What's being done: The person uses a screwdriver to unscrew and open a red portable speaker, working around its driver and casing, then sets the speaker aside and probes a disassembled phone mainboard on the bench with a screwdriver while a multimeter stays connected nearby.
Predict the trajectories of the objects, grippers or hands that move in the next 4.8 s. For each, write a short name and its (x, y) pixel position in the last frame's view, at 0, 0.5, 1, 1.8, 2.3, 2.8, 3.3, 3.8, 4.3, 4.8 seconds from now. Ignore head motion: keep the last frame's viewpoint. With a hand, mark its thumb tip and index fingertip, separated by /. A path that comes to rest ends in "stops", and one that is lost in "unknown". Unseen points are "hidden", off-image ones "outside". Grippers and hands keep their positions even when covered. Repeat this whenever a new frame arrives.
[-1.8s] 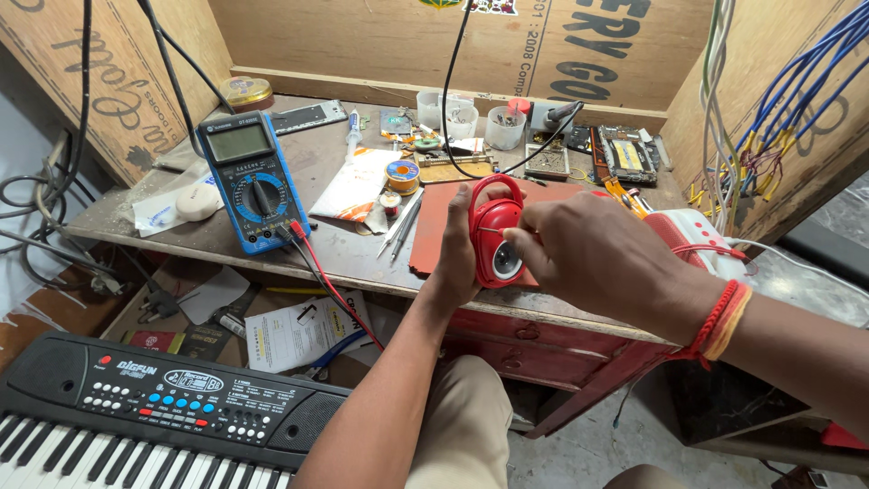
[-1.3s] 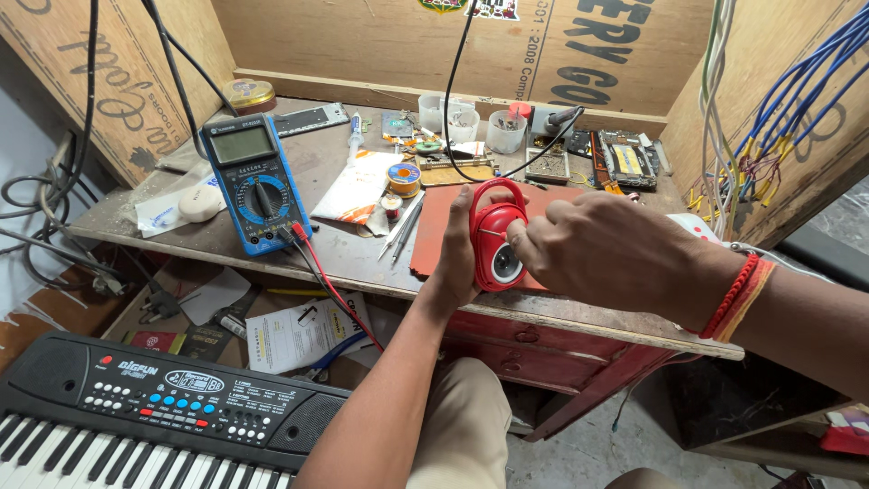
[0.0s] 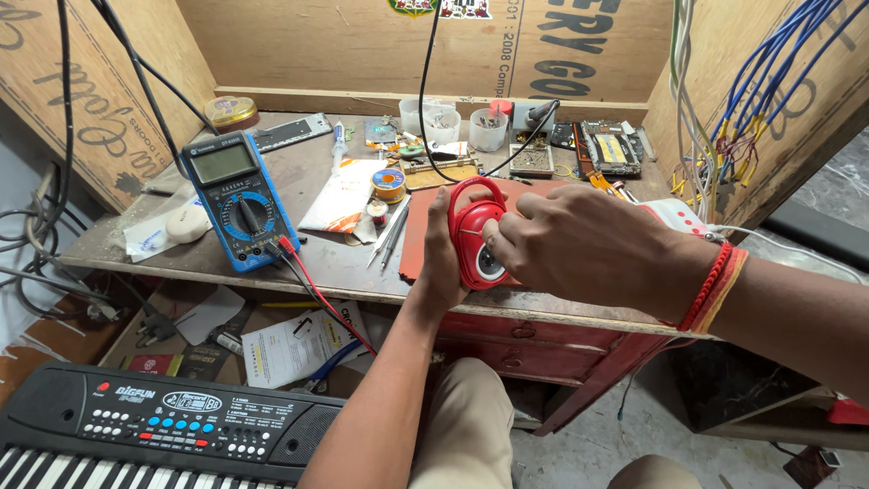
red screwdriver with white cap: (492, 236) (495, 236) (495, 235) (508, 231) (499, 236) (508, 244) (518, 239) (508, 245) (501, 243) (501, 246)
right hand: (508, 257)/(522, 233) (496, 238)/(527, 251) (515, 241)/(536, 236) (509, 222)/(515, 253) (525, 253)/(536, 242) (513, 249)/(536, 256) (518, 255)/(516, 229) (511, 257)/(499, 232) (500, 259)/(497, 235) (505, 264)/(500, 238)

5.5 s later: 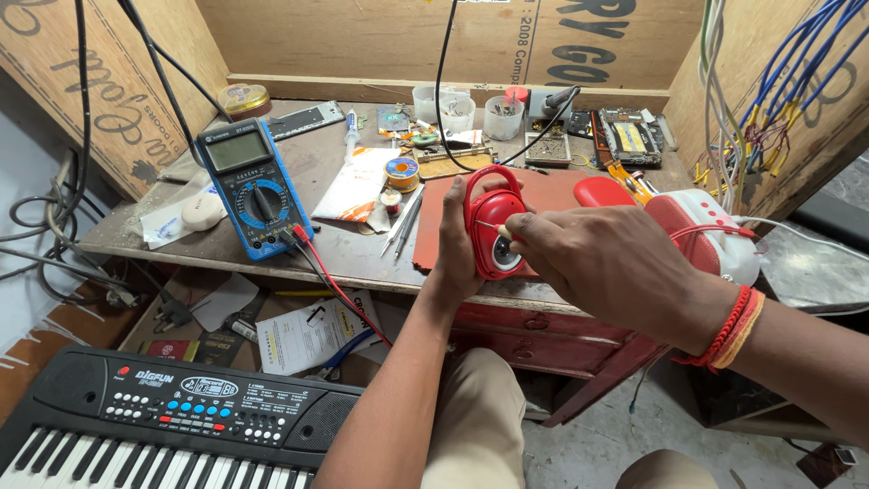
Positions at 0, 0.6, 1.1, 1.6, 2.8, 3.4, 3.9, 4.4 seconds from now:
red portable speaker with loop handle: (494, 228) (503, 230) (511, 230) (514, 229) (511, 229) stops
red screwdriver with white cap: (509, 234) (519, 233) (538, 237) (563, 222) (526, 232) (528, 230) (537, 235) (532, 242)
left hand: (455, 178)/(516, 185) (470, 181)/(517, 185) (478, 184)/(521, 188) (479, 184)/(524, 186) (478, 181)/(521, 186) (472, 182)/(517, 186) stops
right hand: (522, 255)/(521, 232) (553, 255)/(557, 233) (543, 261)/(572, 255) (565, 236)/(583, 205) (554, 247)/(562, 236) (537, 235)/(581, 244) (547, 250)/(567, 225) (534, 266)/(554, 235)

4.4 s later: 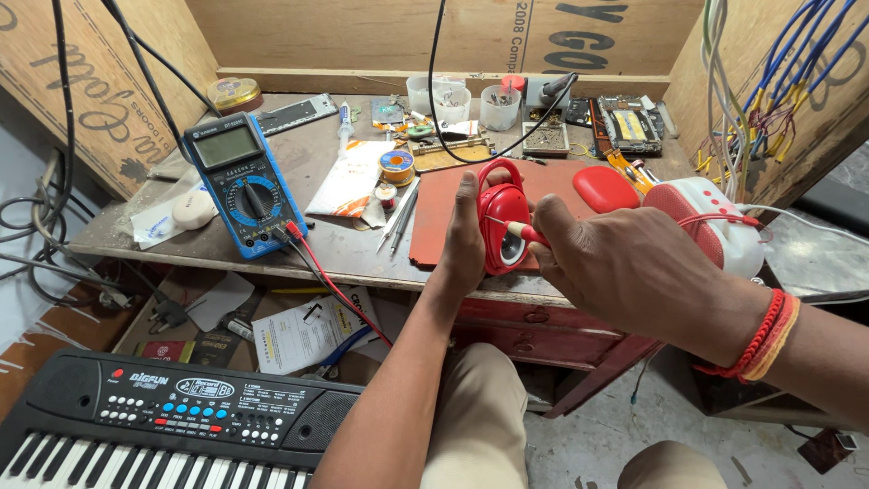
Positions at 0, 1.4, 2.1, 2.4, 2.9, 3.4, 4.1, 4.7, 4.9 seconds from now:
red portable speaker with loop handle: (504, 221) (490, 220) (511, 232) stops
red screwdriver with white cap: (531, 235) (623, 209) (570, 251) (564, 262) (563, 261) (574, 273) (560, 271) (554, 279) (546, 282)
left hand: (463, 172)/(517, 176) (438, 172)/(511, 179) (491, 212)/(527, 201) (496, 214)/(531, 203) (499, 210)/(534, 202) stops
right hand: (533, 259)/(553, 227) (645, 182)/(635, 184) (520, 249)/(539, 210) (533, 252)/(538, 216) (540, 253)/(548, 220) (540, 261)/(546, 217) (533, 260)/(536, 223) (535, 269)/(525, 223) (534, 279)/(525, 221)

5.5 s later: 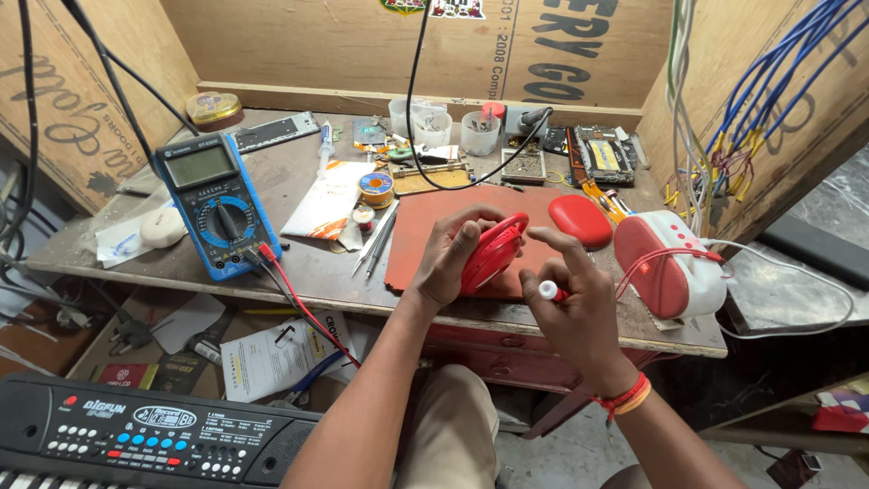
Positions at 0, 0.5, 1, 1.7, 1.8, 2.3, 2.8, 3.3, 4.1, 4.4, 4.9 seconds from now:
red portable speaker with loop handle: (493, 255) (492, 256) (490, 251) (478, 247) (476, 247) (476, 246) (476, 242) (476, 241) (489, 253) stops
red screwdriver with white cap: (557, 293) (542, 285) (566, 276) (609, 261) (608, 263) (608, 267) (609, 268) (609, 268) (611, 270) (579, 268) (571, 269)
left hand: (469, 227)/(510, 223) (472, 230)/(510, 224) (477, 222)/(504, 216) (458, 207)/(487, 210) (457, 208)/(486, 212) (456, 212)/(484, 211) (453, 205)/(478, 201) (449, 201)/(478, 209) (476, 231)/(499, 218) stops
right hand: (524, 271)/(533, 228) (509, 272)/(516, 232) (528, 260)/(531, 234) (580, 237)/(569, 237) (577, 239)/(567, 239) (577, 240)/(565, 242) (574, 243)/(565, 243) (575, 243)/(565, 244) (611, 243)/(563, 244) (539, 242)/(540, 239) (535, 248)/(536, 251)

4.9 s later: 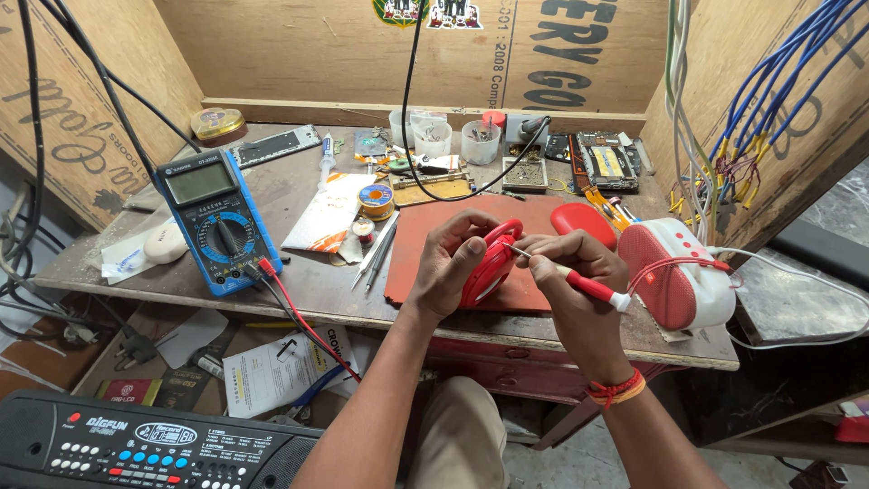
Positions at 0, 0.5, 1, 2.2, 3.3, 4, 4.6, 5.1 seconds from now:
red portable speaker with loop handle: (490, 265) (491, 265) (493, 266) (474, 244) (473, 246) (478, 246) stops
red screwdriver with white cap: (574, 278) (576, 279) (578, 285) (586, 261) (543, 259) stops
left hand: (478, 243)/(500, 229) (481, 242)/(501, 230) (485, 243)/(505, 232) (442, 195)/(484, 203) (433, 199)/(456, 210) (438, 196)/(459, 208) (442, 198)/(461, 209) (452, 200)/(479, 198)
right hand: (537, 257)/(538, 260) (536, 259)/(538, 262) (541, 264)/(547, 273) (563, 237)/(552, 233) (503, 261)/(509, 247) (505, 258)/(510, 244) (506, 258)/(510, 246) (508, 260)/(514, 237)

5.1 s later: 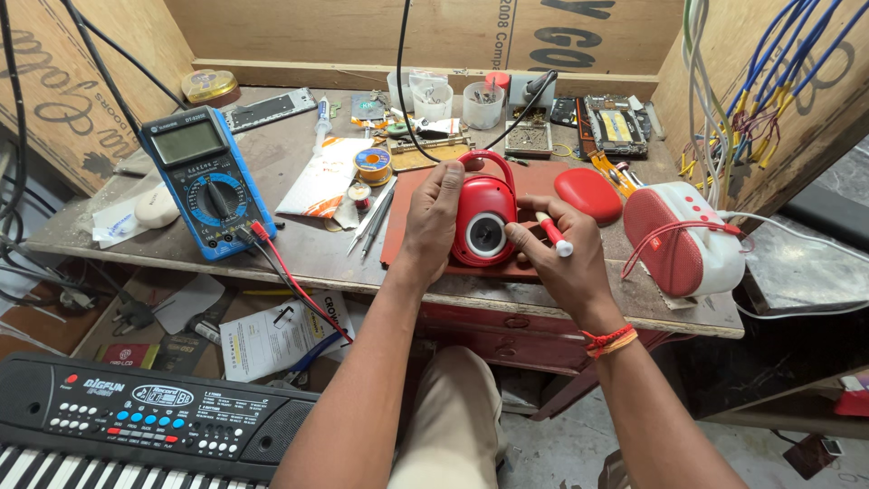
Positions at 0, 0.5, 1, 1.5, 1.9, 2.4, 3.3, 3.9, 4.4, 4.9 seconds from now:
red portable speaker with loop handle: (485, 215) (495, 207) (489, 203) (497, 202) stops
red screwdriver with white cap: (550, 228) (562, 226) (586, 211) (572, 182) (581, 174) (576, 173) (582, 191) (595, 150) (564, 201) (565, 201)
red oval speaker cover: (588, 194) (588, 194) (588, 194) (588, 194) (576, 196) (555, 201) (555, 195) (553, 158) (487, 202) (489, 205)
left hand: (453, 167)/(481, 165) (466, 170)/(484, 160) (467, 168)/(482, 164) (488, 177)/(491, 156) (472, 172)/(493, 152) (477, 171)/(495, 151) (479, 171)/(499, 154) (480, 173)/(498, 154) (481, 174)/(502, 160) (480, 175)/(501, 161)
right hand: (509, 229)/(516, 206) (523, 218)/(528, 199) (559, 177)/(550, 176) (576, 213)/(595, 187) (579, 209)/(604, 185) (560, 218)/(585, 164) (567, 215)/(588, 171) (574, 177)/(589, 162) (495, 228)/(550, 173) (492, 232)/(553, 172)

